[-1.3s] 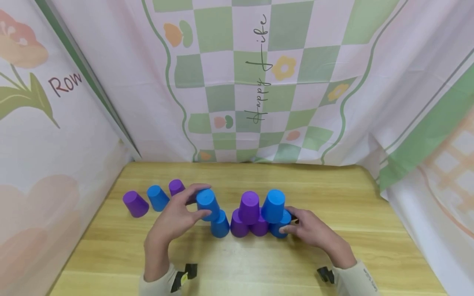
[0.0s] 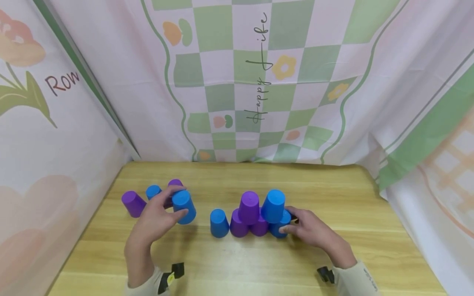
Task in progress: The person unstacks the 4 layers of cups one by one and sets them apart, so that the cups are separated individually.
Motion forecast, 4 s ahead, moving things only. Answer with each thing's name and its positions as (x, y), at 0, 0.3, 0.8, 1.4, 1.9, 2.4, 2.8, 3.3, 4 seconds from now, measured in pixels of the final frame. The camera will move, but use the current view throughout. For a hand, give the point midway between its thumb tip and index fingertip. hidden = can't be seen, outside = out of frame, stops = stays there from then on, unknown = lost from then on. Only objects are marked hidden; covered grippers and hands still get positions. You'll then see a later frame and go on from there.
blue plastic cup: (184, 206) (177, 209) (166, 216) (154, 215) (150, 215) stops
left hand: (196, 199) (189, 202) (180, 211) (164, 210) (160, 208) (160, 210) (159, 210) (159, 209) (154, 205)

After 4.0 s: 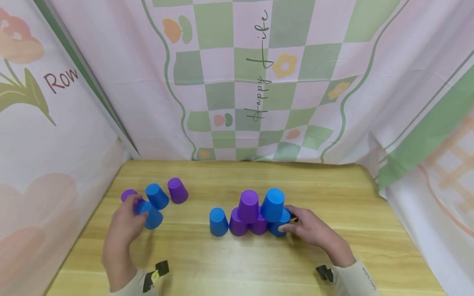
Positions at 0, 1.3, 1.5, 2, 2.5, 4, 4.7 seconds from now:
purple plastic cup: (249, 206) (249, 206) (249, 206) (249, 206) (251, 208) (245, 208) (234, 203)
left hand: (154, 204) (206, 182) (227, 184) (249, 187) (261, 190) (260, 201) (249, 197)

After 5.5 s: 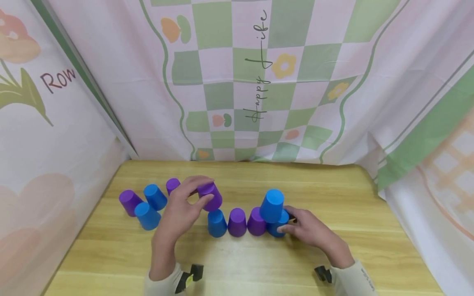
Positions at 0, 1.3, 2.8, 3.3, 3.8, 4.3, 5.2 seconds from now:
purple plastic cup: (210, 197) (176, 199) (172, 207) (171, 210) stops
left hand: (223, 188) (187, 188) (179, 199) (180, 202) (180, 205) (179, 205) (177, 200)

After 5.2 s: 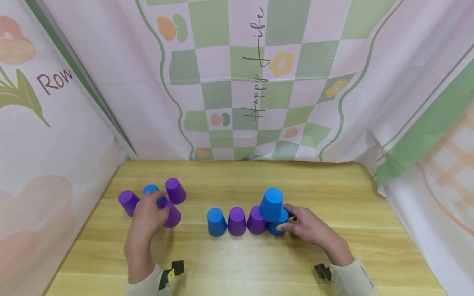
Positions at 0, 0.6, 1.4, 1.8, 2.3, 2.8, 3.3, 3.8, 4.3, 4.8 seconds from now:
blue plastic cup: (271, 204) (271, 204) (271, 204) (271, 204) (271, 204) (271, 204) (272, 205) (271, 206) (263, 206) (242, 197)
left hand: (177, 200) (177, 190) (228, 185) (268, 191) (287, 193) (290, 197) (290, 199) (289, 201) (282, 200) (256, 192)

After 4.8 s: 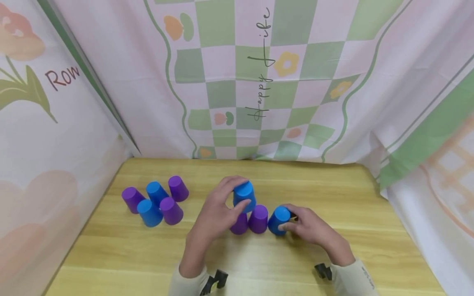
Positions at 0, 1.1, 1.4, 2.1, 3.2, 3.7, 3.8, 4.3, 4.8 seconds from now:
blue plastic cup: (244, 196) (202, 184) (199, 183) (189, 185) (192, 195) stops
left hand: (259, 191) (214, 177) (210, 177) (200, 177) (203, 189) (203, 191) (203, 191) (203, 188) (201, 183)

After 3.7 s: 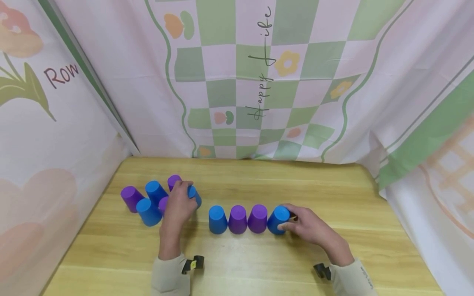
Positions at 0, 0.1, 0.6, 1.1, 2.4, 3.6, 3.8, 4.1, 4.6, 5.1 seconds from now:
blue plastic cup: (218, 220) (218, 220) (218, 220) (218, 220) (218, 220) (218, 219) (216, 219) (215, 219) (212, 220) (204, 220)
left hand: (202, 191) (202, 191) (202, 187) (201, 182) (232, 204) (231, 213) (230, 213) (229, 213) (225, 212) (218, 212)

